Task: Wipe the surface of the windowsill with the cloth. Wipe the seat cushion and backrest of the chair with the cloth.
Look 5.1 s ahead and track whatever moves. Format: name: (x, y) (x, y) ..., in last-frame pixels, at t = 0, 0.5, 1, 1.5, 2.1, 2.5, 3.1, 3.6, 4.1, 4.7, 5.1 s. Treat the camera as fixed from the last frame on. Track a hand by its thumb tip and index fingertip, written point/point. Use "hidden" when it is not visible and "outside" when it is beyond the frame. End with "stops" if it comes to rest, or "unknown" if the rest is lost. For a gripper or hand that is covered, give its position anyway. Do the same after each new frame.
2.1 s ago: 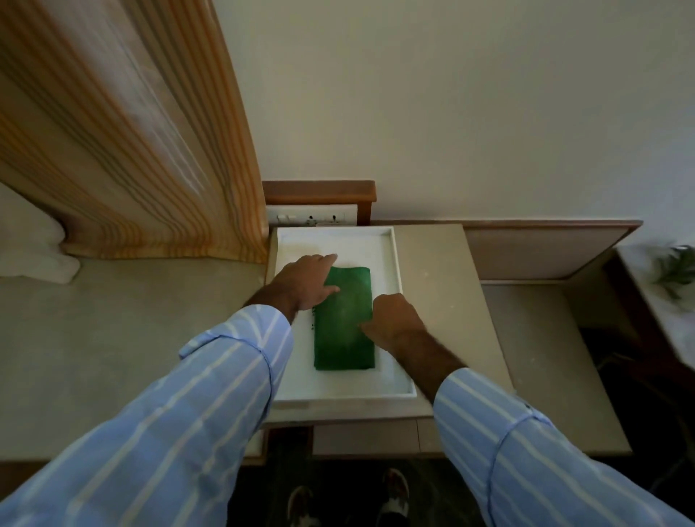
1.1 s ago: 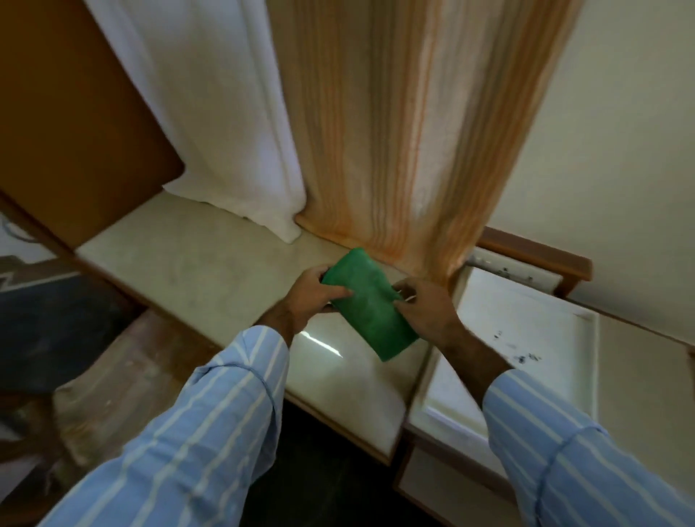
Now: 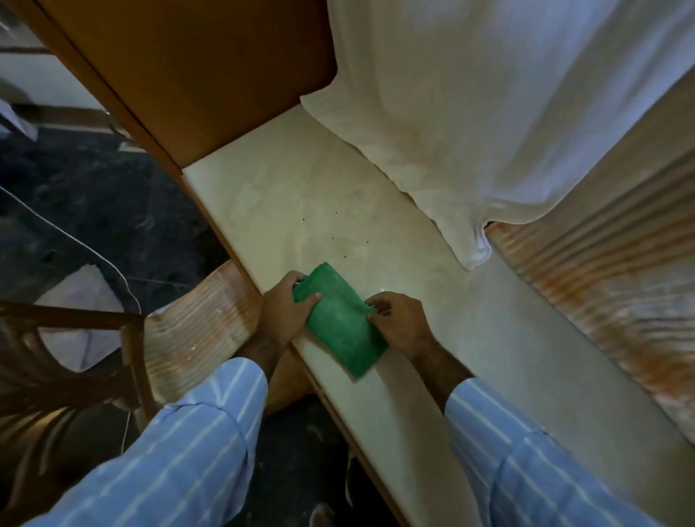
folded green cloth: (341, 319) (331, 302) (308, 173) (300, 224) (336, 221) (344, 220) (354, 237) (308, 198) (320, 235) (279, 255) (165, 359)
left hand: (320, 295)/(311, 286) (372, 334)/(352, 302) (340, 189)/(326, 172) (325, 255)/(320, 227) (348, 257)/(354, 229) (366, 253)/(363, 225) (373, 275)/(373, 245) (342, 221)/(328, 201) (330, 240)/(320, 222) (259, 257)/(258, 246) (146, 365)/(147, 352)
right hand: (372, 319)/(367, 307) (395, 268)/(406, 244) (396, 267)/(410, 240) (403, 266)/(409, 239) (404, 263)/(413, 238) (407, 263)/(414, 238) (407, 264)/(414, 239) (407, 264)/(415, 239) (391, 258)/(397, 246) (308, 260)/(318, 260) (190, 351)/(196, 337)

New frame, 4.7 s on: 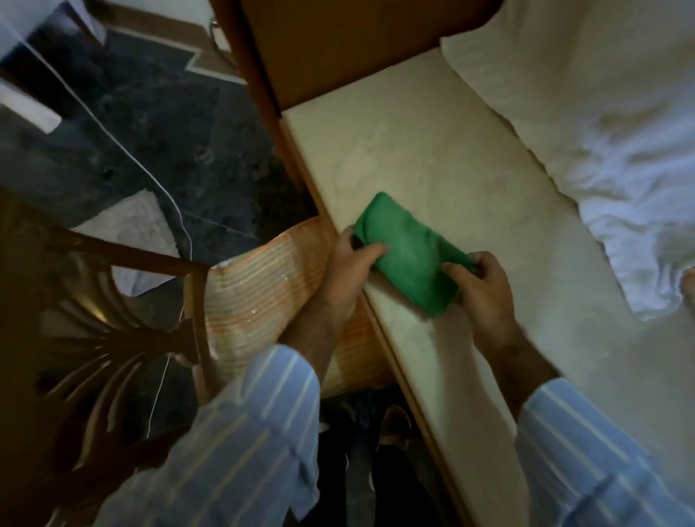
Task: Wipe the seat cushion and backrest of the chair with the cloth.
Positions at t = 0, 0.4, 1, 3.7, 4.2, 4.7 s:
folded green cloth: (410, 253) (250, 340) (260, 304) (296, 298) (289, 286) (224, 282)
left hand: (384, 250)/(380, 233) (229, 341)/(229, 325) (237, 309)/(229, 300) (280, 304)/(288, 300) (291, 302)/(295, 287) (221, 295)/(217, 294)
right hand: (446, 267)/(458, 270) (281, 339)/(286, 322) (287, 296)/(291, 291) (307, 259)/(304, 241) (307, 259)/(303, 242) (294, 271)/(303, 240)

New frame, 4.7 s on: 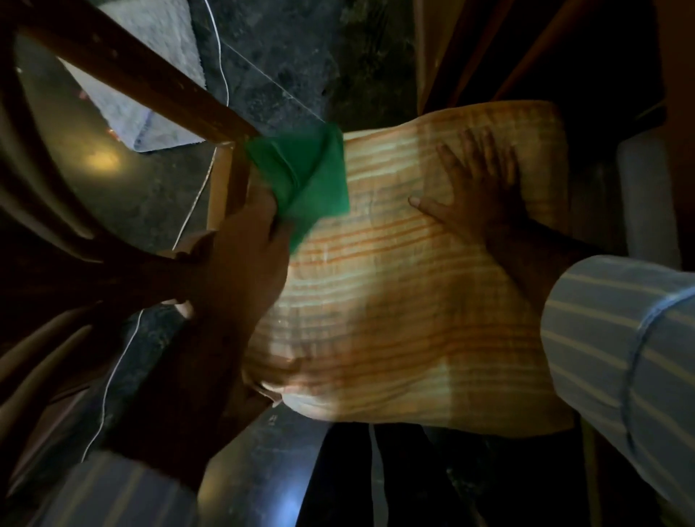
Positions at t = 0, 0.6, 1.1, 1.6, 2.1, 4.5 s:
folded green cloth: (299, 183) (329, 358) (335, 369) (326, 331) outside hidden
left hand: (288, 211)/(279, 205) (322, 395)/(340, 359) (307, 330)/(302, 313) (282, 306)/(273, 307) unknown
right hand: (415, 198)/(444, 144) (418, 196)/(449, 140) (342, 302)/(360, 294) (332, 326)/(351, 321) (52, 116)/(93, 98) unknown

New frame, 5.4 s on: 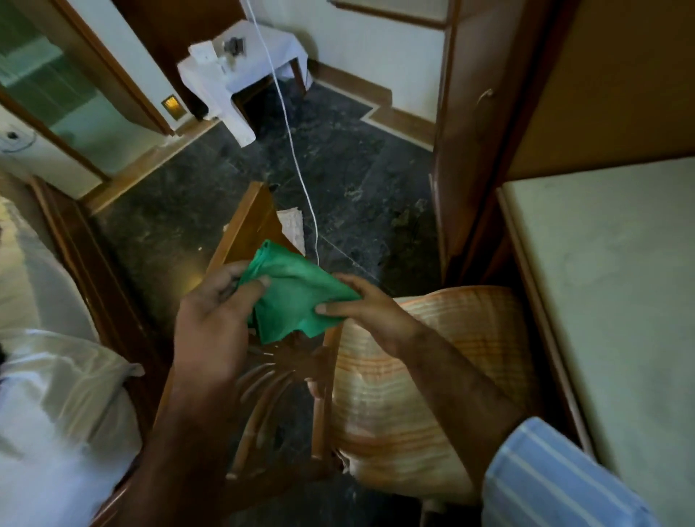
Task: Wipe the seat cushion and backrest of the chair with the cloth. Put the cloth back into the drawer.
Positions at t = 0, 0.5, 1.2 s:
folded green cloth: (295, 293) (445, 416) hidden
left hand: (261, 276)/(269, 263) (362, 382)/(376, 366) unknown
right hand: (318, 315)/(321, 283) (535, 440)/(522, 417) unknown

